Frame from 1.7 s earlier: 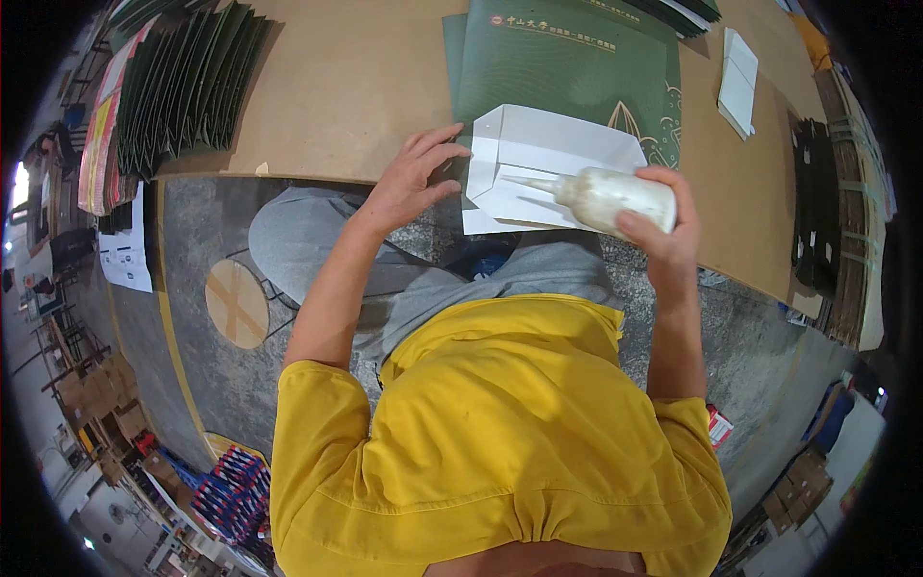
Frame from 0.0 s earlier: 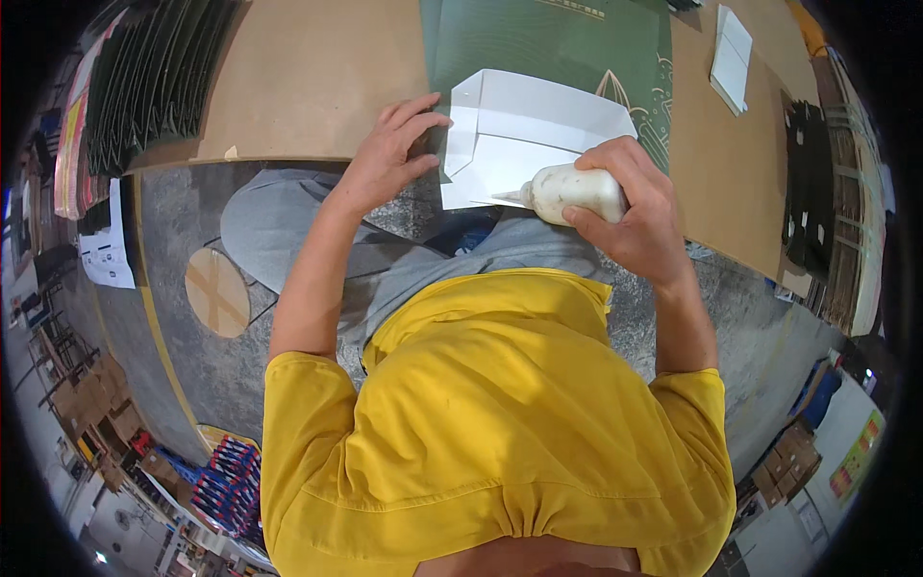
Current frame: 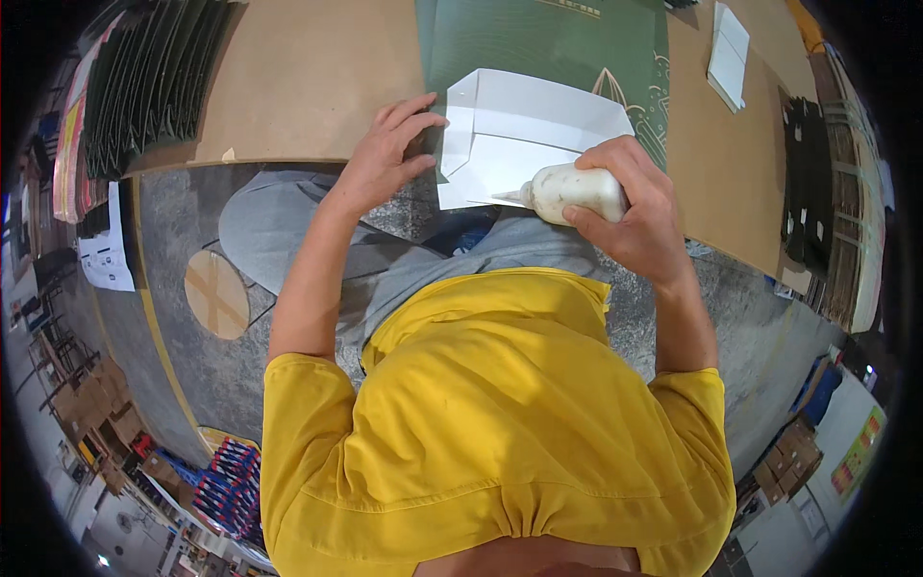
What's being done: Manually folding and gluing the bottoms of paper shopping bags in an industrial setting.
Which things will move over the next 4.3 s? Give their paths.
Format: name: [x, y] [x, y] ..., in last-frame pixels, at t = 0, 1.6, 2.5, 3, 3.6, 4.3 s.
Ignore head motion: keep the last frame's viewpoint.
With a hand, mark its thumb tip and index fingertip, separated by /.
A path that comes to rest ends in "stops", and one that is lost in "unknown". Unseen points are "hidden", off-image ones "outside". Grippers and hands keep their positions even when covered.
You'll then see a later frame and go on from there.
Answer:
white plastic glue bottle: [573, 195] [677, 221] [734, 190] [718, 170] [730, 179] [730, 179]
right hand: [573, 209]/[583, 167] [670, 232]/[693, 207] [745, 209]/[726, 190] [714, 181]/[740, 184] [611, 196]/[607, 156] [585, 172]/[603, 154]

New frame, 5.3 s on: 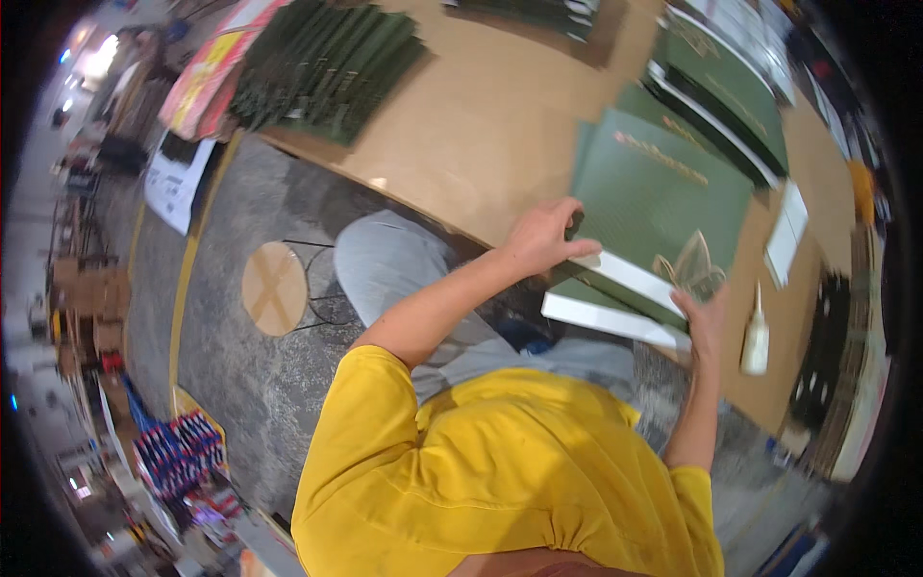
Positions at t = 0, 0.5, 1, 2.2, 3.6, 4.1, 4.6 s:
green paper bag with gold print: [656, 216] [518, 130] [387, 85] [378, 91] hidden hidden hidden
green paper bag with gold print: [606, 300] [606, 300] [606, 300] [637, 230] [628, 251] [612, 251] [624, 231]
left hand: [575, 240]/[561, 199] [360, 94]/[367, 69] [350, 96]/[357, 69] [610, 143]/[601, 131] unknown
right hand: [672, 287]/[703, 266] [568, 184]/[603, 157] [358, 133]/[374, 131] [685, 246]/[705, 225] [679, 200]/[718, 170] [668, 185]/[699, 171] [695, 172]/[698, 185]

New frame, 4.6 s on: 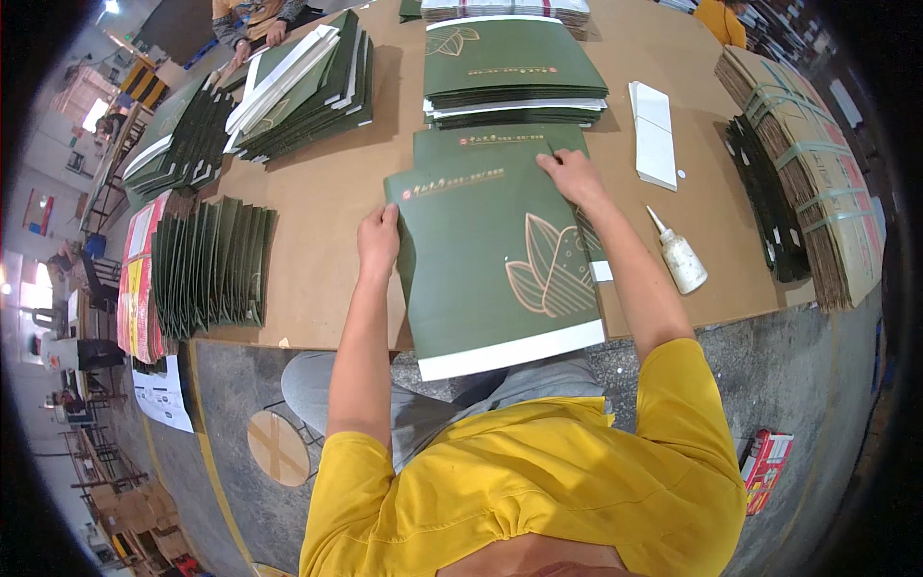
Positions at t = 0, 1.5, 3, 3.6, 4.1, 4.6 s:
green paper bag with gold print: [495, 260] [515, 255] [501, 251] [502, 254] [510, 269] [510, 251]
left hand: [389, 206]/[394, 218] [434, 204]/[431, 181] [457, 279]/[457, 268] [481, 215]/[440, 185] [494, 218]/[448, 180] [495, 206]/[450, 169]
right hand: [534, 159]/[552, 164] [558, 175]/[574, 154] [530, 207]/[539, 190] unknown

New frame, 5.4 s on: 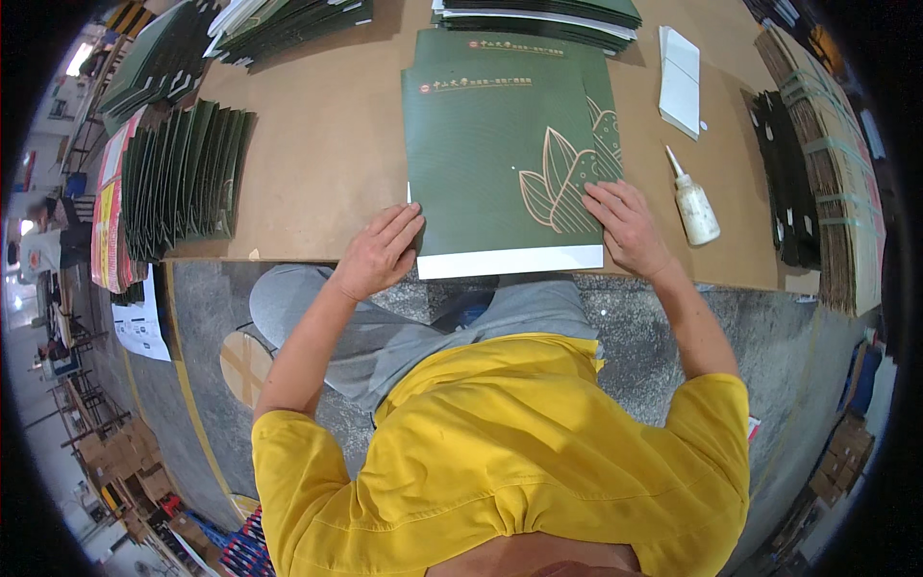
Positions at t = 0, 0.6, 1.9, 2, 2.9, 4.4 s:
left hand: [407, 244]/[421, 219] [402, 238]/[419, 213] [401, 249]/[413, 233] [403, 248]/[413, 233] [399, 248]/[410, 235] [404, 233]/[403, 217]
right hand: [609, 218]/[592, 196] [596, 234]/[576, 214] [599, 254]/[585, 239] [601, 254]/[587, 240] [600, 253]/[588, 241] [623, 224]/[601, 217]

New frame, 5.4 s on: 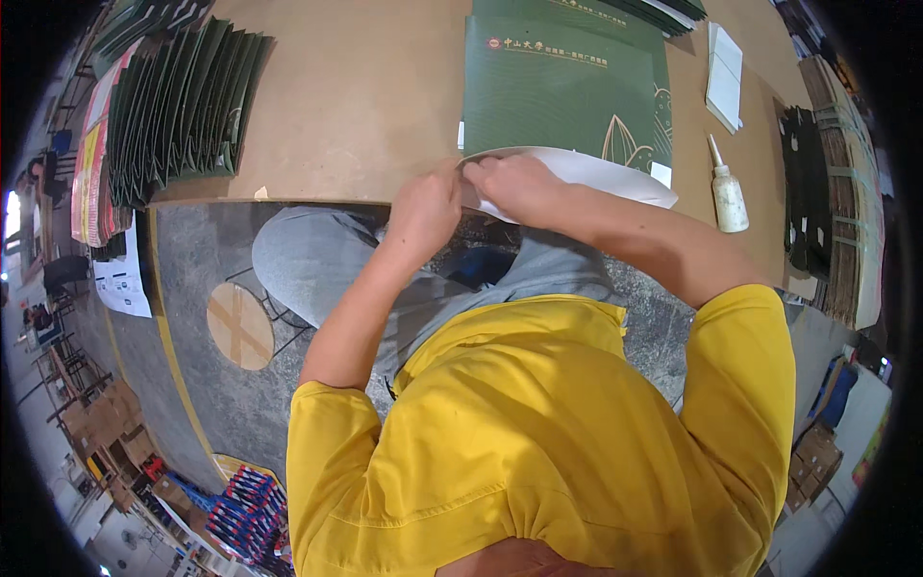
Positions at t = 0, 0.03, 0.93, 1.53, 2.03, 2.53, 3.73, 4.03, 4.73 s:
left hand: [456, 175]/[456, 170] [456, 176]/[455, 171] [464, 171]/[449, 173] [625, 205]/[620, 195] [633, 208]/[631, 199] [620, 200]/[633, 176] [499, 169]/[481, 112] [528, 170]/[507, 116] [551, 158]/[539, 111]
right hand: [486, 190]/[483, 184] [487, 189]/[482, 182] [667, 205]/[669, 197] [637, 203]/[634, 202] [648, 203]/[652, 198] [652, 194]/[650, 196] [555, 188]/[609, 145] [557, 188]/[607, 142] [594, 200]/[625, 164]

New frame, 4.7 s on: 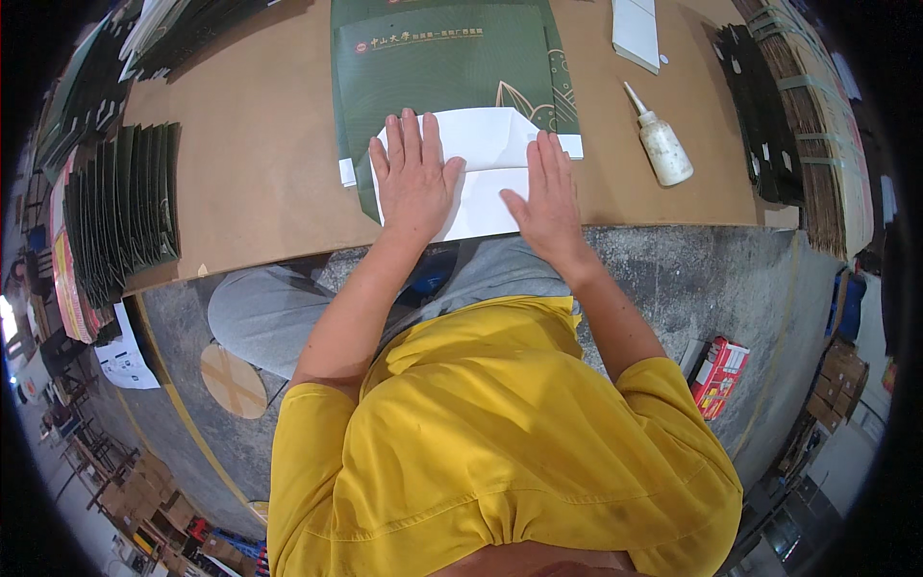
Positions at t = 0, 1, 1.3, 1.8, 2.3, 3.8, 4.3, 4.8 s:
left hand: [454, 160]/[428, 117] [468, 174]/[475, 139] [469, 173]/[475, 137] [364, 169]/[361, 135] [367, 167]/[363, 144] [422, 182]/[427, 161] [395, 247]/[402, 200] [387, 236]/[405, 195]
right hand: [509, 191]/[532, 144] [464, 213]/[507, 152] [472, 214]/[512, 148] [547, 137]/[542, 127] [541, 143]/[543, 121] [504, 169]/[491, 153] [511, 239]/[512, 185] [537, 226]/[517, 189]

